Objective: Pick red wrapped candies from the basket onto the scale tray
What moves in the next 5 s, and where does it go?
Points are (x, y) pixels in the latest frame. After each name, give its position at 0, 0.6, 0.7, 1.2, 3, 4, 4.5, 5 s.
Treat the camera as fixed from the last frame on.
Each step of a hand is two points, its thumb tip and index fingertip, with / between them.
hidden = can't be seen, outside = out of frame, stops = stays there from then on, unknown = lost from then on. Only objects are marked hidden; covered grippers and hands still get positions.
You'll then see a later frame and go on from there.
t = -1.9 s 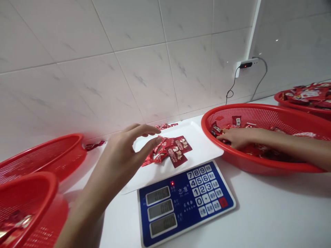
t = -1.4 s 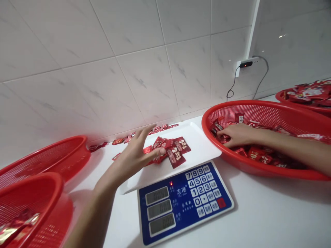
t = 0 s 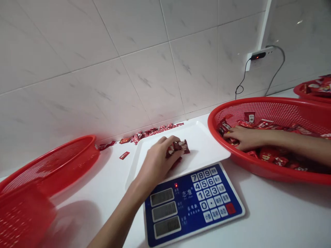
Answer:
bunch of red wrapped candies: (177, 148) (109, 126) (115, 127) (135, 130) hidden hidden hidden hidden
small red wrapped candy: hidden (164, 168) (164, 168) (155, 173) hidden hidden hidden hidden
left hand: (182, 149)/(181, 146) (125, 117)/(118, 112) (132, 120)/(126, 115) (153, 126)/(151, 125) unknown
right hand: (230, 150)/(222, 141) (206, 125)/(205, 124) (186, 137)/(182, 134) (157, 167)/(156, 161) (176, 120)/(170, 105) (207, 124)/(197, 126) (240, 150)/(223, 140) (218, 109)/(211, 103)

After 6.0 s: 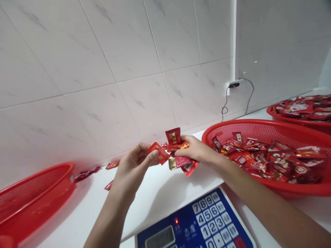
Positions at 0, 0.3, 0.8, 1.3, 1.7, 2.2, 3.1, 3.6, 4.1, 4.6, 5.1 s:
handful of assorted red candies: (180, 152) (179, 152) (181, 150) (182, 150) (181, 151) (181, 153) (183, 161) (185, 148) (186, 144) (184, 152) (181, 160)
orange-red wrapped candy: (158, 153) (157, 154) (158, 156) (150, 149) (150, 148) (162, 162) (164, 176) stops
dark red candy with gold print: (173, 136) (174, 132) (175, 131) (175, 131) (173, 134) (172, 136) (153, 147) (156, 150) (158, 154) (157, 167) hidden
orange-red wrapped candy: hidden hidden hidden hidden hidden hidden hidden (175, 140) (176, 134) (172, 143) (168, 150)
pink candy with gold ends: (178, 162) (178, 163) (180, 162) (180, 161) (179, 164) (180, 165) (181, 169) (183, 151) (183, 147) (180, 157) (178, 166)
left hand: (162, 150)/(157, 153) (161, 150)/(155, 153) (160, 151)/(160, 154) (163, 150)/(159, 150) (161, 147)/(160, 160) (166, 154)/(165, 148) (155, 146)/(150, 149) (163, 151)/(151, 141) (163, 153)/(151, 152) (155, 158)/(156, 159) (169, 156)/(168, 156)
right hand: (173, 155)/(169, 145) (173, 154)/(166, 142) (174, 152)/(169, 141) (175, 152)/(169, 141) (175, 154)/(167, 143) (176, 156)/(168, 146) (177, 159)/(172, 155) (175, 144)/(178, 136) (176, 138)/(180, 132) (176, 147)/(175, 141) (172, 157)/(170, 149)

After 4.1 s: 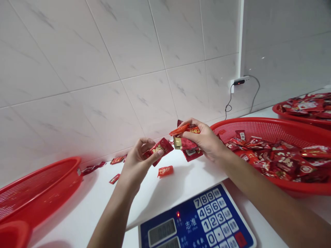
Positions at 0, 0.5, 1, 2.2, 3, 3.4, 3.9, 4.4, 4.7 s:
handful of assorted red candies: (188, 141) (186, 148) (183, 155) (187, 146) (189, 143) (186, 148) (185, 143) (184, 145) (182, 146)
dark red candy with gold print: (160, 149) (159, 162) hidden (160, 164) hidden hidden hidden hidden hidden
orange-red wrapped candy: (178, 130) (174, 139) (170, 146) (165, 144) (169, 150) (171, 157) (175, 168) hidden hidden
pink candy with gold ends: (185, 143) (182, 153) (180, 162) (183, 150) (184, 147) (182, 151) (168, 147) (169, 150) (170, 161)
left hand: (165, 148)/(153, 147) (157, 153)/(158, 155) (171, 152)/(170, 152) (166, 144)/(167, 144) (171, 153)/(166, 151) (174, 155)/(181, 150) (171, 147)/(168, 156) (176, 150)/(171, 159) (178, 148)/(174, 163)
right hand: (178, 134)/(182, 128) (178, 143)/(177, 137) (174, 153)/(172, 145) (178, 141)/(179, 136) (180, 139)/(180, 134) (176, 144)/(177, 137) (177, 140)/(179, 134) (176, 141)/(175, 136) (175, 142)/(174, 138)

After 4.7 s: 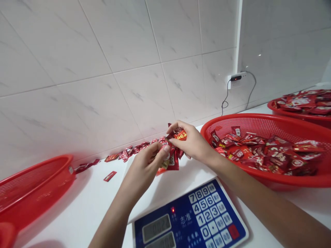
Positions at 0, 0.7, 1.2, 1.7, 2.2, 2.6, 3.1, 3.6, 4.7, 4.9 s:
handful of assorted red candies: (177, 143) (180, 135) (178, 135) (181, 133) (180, 135) (181, 133) (180, 136) (177, 137) (179, 138) (177, 142)
pink candy with gold ends: (164, 158) (159, 163) hidden hidden hidden hidden hidden hidden hidden hidden
red candy with white label: (173, 160) (173, 147) (166, 152) (167, 155) (164, 147) (167, 164) stops
maroon wrapped candy: hidden hidden hidden hidden hidden (170, 132) (156, 144) (154, 158) (154, 161) (154, 161)
crimson and white wrapped candy: hidden hidden hidden hidden hidden hidden hidden (170, 132) (153, 144) (159, 140)
left hand: (172, 145)/(169, 159) (162, 143)/(164, 151) (174, 146)/(167, 150) (169, 153)/(166, 151) (164, 146)/(159, 146) (163, 152)/(161, 154) (161, 144)/(161, 144) (157, 152)/(160, 154) (155, 142)/(157, 145) (153, 142)/(155, 144)
right hand: (170, 139)/(168, 135) (172, 130)/(174, 125) (168, 133)/(169, 128) (174, 130)/(174, 124) (173, 133)/(173, 127) (173, 130)/(175, 123) (170, 134)/(168, 123) (169, 135)/(172, 132) (167, 135)/(164, 130) (164, 134)/(161, 140)

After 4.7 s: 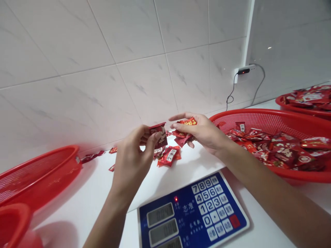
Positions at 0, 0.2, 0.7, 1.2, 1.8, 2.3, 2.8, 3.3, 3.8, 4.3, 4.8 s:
handful of assorted red candies: (184, 130) (182, 134) (182, 137) (188, 125) (176, 139) hidden hidden hidden hidden hidden hidden
crimson and white wrapped candy: (158, 134) (164, 131) (162, 132) (173, 143) hidden hidden hidden hidden hidden hidden hidden
orange-red wrapped candy: hidden hidden hidden hidden (164, 138) (165, 134) (166, 139) (164, 149) hidden hidden hidden
red candy with yellow lettering: hidden hidden hidden hidden hidden (178, 141) (180, 134) (175, 134) (166, 141) (168, 144) (166, 148)
left hand: (160, 132)/(161, 136) (158, 132)/(159, 134) (161, 138)/(166, 147) (165, 144)/(171, 149) (171, 134)/(172, 148) (166, 134)/(167, 141) (170, 140)/(164, 137) (162, 144)/(160, 143) (170, 137)/(169, 139) (172, 138)/(170, 139) (165, 136)/(166, 144)
right hand: (171, 126)/(168, 121) (169, 126)/(166, 131) (167, 134)/(162, 135) (180, 120)/(178, 116) (163, 142)/(169, 135) (164, 130)/(168, 135) (169, 139)/(171, 130) (175, 134)/(172, 124) (163, 136)/(165, 132) (165, 135)/(165, 134) (160, 136)/(169, 139)

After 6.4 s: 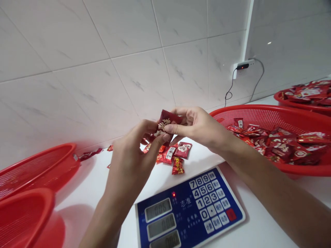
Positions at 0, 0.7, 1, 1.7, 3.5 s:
red candy with yellow lettering: (178, 165) (178, 165) (178, 165) (178, 165) (156, 180)
large maroon wrapped candy: (169, 124) (169, 126) (169, 125) (208, 85) (205, 86)
small heap of red candies: (171, 152) (171, 152) (171, 152) (182, 151) (159, 163)
left hand: (165, 135)/(165, 133) (166, 135)/(165, 135) (167, 135)/(167, 135) (192, 159)/(186, 141) (170, 167)/(167, 159)
right hand: (161, 128)/(160, 124) (160, 129)/(161, 125) (162, 128)/(161, 125) (210, 84)/(214, 83) (206, 83)/(210, 83)

